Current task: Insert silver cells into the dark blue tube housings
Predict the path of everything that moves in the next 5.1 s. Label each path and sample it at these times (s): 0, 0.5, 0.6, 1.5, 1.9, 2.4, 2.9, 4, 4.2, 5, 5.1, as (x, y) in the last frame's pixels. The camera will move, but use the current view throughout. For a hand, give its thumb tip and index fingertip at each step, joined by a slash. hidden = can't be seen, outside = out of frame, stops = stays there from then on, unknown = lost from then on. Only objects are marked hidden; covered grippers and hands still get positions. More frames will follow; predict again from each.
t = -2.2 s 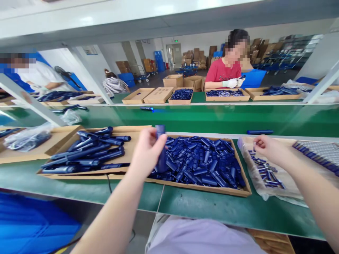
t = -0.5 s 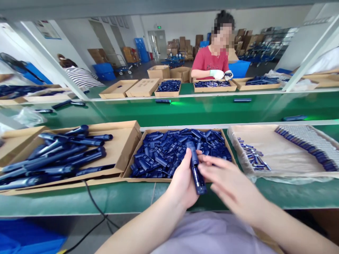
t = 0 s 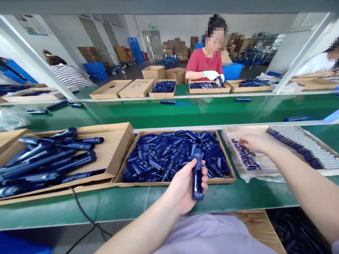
dark blue tube housing: (197, 174) (201, 172) (203, 171) (203, 172) (207, 171) (201, 173) (197, 176) (197, 169) (197, 169) (198, 167) (198, 166)
silver battery cell: (195, 182) (201, 181) (204, 178) hidden hidden hidden hidden hidden hidden hidden hidden
silver battery cell: (239, 144) (240, 140) (235, 156) (204, 175) (208, 180) hidden hidden hidden hidden hidden hidden
silver battery cell: hidden hidden hidden (239, 145) (227, 162) (202, 181) hidden (195, 182) (194, 183) hidden hidden
dark blue battery cover: hidden hidden hidden hidden hidden hidden hidden (211, 165) (196, 166) (196, 173) (195, 181)
left hand: (197, 161)/(204, 163) (196, 159)/(203, 159) (197, 158)/(202, 159) (199, 159)/(209, 164) (201, 160)/(207, 159) (196, 163)/(201, 164) (191, 166)/(195, 166) (196, 171)/(198, 164) (195, 169)/(199, 165) (187, 162)/(198, 167) (184, 161)/(200, 169)
right hand: (243, 143)/(241, 146) (237, 144)/(238, 146) (233, 156)/(234, 155) (246, 145)/(243, 147) (228, 157)/(227, 153) (209, 199)/(203, 181) (204, 202)/(195, 187) (214, 160)/(211, 157) (207, 162)/(202, 162) (198, 165)/(198, 161) (197, 170)/(197, 166)

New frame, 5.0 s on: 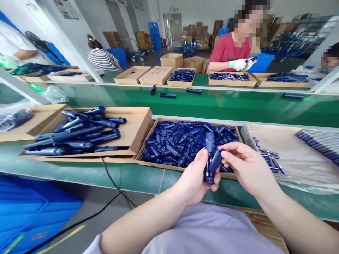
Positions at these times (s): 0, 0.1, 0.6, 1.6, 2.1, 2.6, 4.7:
dark blue tube housing: (209, 158) (210, 158) (210, 158) (238, 114) stops
dark blue tube housing: hidden hidden hidden (103, 136) (194, 141) (216, 155) (221, 159)
dark blue battery cover: (215, 162) (213, 168) (208, 170) hidden hidden hidden hidden
silver battery cell: hidden hidden hidden hidden (273, 149) (267, 140) (223, 169)
left hand: (207, 149)/(216, 157) (204, 148)/(218, 159) (205, 147)/(219, 157) (105, 137)/(108, 135) (202, 144)/(199, 135) (223, 163)/(210, 153) (218, 155)/(220, 154)
right hand: (220, 154)/(218, 151) (218, 158)/(215, 155) (216, 158)/(216, 143) (236, 106)/(239, 109) (276, 148)/(274, 150) (267, 145)/(263, 139) (276, 154)/(278, 157)

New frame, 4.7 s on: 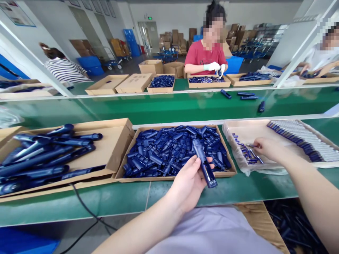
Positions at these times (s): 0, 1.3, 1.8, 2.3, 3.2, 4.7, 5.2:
dark blue tube housing: (204, 163) (206, 169) (211, 171) (208, 169) (202, 164) (224, 153) (215, 121)
silver battery cell: hidden (254, 145) (216, 174) (210, 179) (201, 174) hidden hidden
dark blue battery cover: hidden hidden hidden hidden (209, 164) (201, 167) hidden
left hand: (201, 159)/(203, 158) (200, 158)/(208, 161) (206, 161)/(211, 163) (202, 162)/(205, 163) (197, 160)/(203, 163) (195, 171)/(197, 164) (96, 172)/(94, 177)
right hand: (255, 148)/(257, 149) (251, 144)/(250, 143) (220, 165)/(214, 169) (219, 185)/(207, 174) (214, 162)/(211, 161) (210, 148)/(208, 143) (203, 113)/(212, 112)

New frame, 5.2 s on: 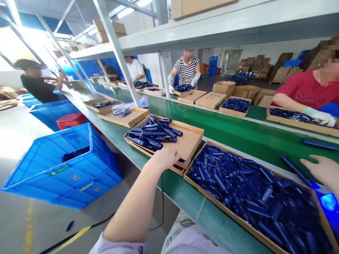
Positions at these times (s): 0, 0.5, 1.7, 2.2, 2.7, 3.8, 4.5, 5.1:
dark blue tube housing: hidden (171, 141) (255, 207) (269, 216) (258, 202) (275, 228) (278, 232) (290, 252)
silver battery cell: outside outside hidden outside (321, 250) outside hidden hidden
left hand: (180, 156)/(176, 158) (181, 139)/(175, 143) (302, 220)/(303, 224) (306, 220)/(312, 222) (290, 209)/(295, 211) (318, 238)/(312, 234) (313, 233)/(323, 246) outside
right hand: (293, 155)/(310, 160) outside unknown

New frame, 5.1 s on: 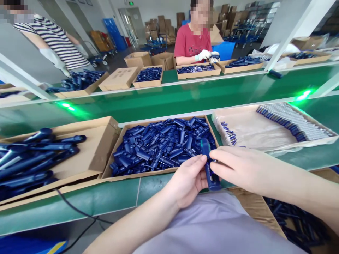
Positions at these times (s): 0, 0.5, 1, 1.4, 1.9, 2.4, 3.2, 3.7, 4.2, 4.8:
dark blue tube housing: (209, 164) (197, 164) (160, 158) (160, 158) (169, 154) (173, 152) (177, 150) (306, 90) stops
dark blue tube housing: hidden hidden hidden hidden hidden hidden hidden (40, 166) (85, 123) (172, 159)
silver battery cell: (214, 162) (197, 172) (165, 166) (163, 164) (172, 163) hidden hidden hidden hidden hidden
dark blue battery cover: hidden hidden (184, 134) (185, 135) (178, 155) (171, 166) (169, 158) hidden hidden hidden
left hand: (207, 156)/(214, 161) (194, 157)/(200, 162) (162, 152)/(170, 154) (165, 160)/(171, 156) (168, 148)/(179, 147) (170, 149)/(180, 144) (163, 161)/(174, 155) (47, 167)/(56, 162) (93, 132)/(87, 123) (172, 146)/(172, 142)
right hand: (219, 167)/(222, 172) (215, 183)/(197, 174) (184, 130)/(186, 131) (182, 137)/(184, 137) (181, 138)/(182, 136) (176, 152)/(174, 153) (176, 132)/(181, 135) (207, 102)/(208, 100) (246, 132)/(243, 132) (237, 136)/(232, 134)

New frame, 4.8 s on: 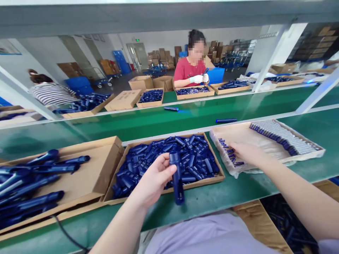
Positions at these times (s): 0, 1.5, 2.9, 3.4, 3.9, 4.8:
dark blue tube housing: (177, 178) (178, 175) (198, 173) (186, 176) (194, 180) (193, 183)
silver battery cell: (231, 147) (178, 187) (201, 183) (185, 179) (194, 186) hidden
left hand: (178, 165)/(176, 160) (177, 165)/(180, 165) (194, 166)/(198, 165) (181, 165)/(191, 167) (187, 169)/(196, 171) (191, 172)/(196, 173)
right hand: (237, 152)/(232, 150) (186, 217)/(179, 192) (209, 183)/(208, 188) (234, 152)/(231, 154) unknown

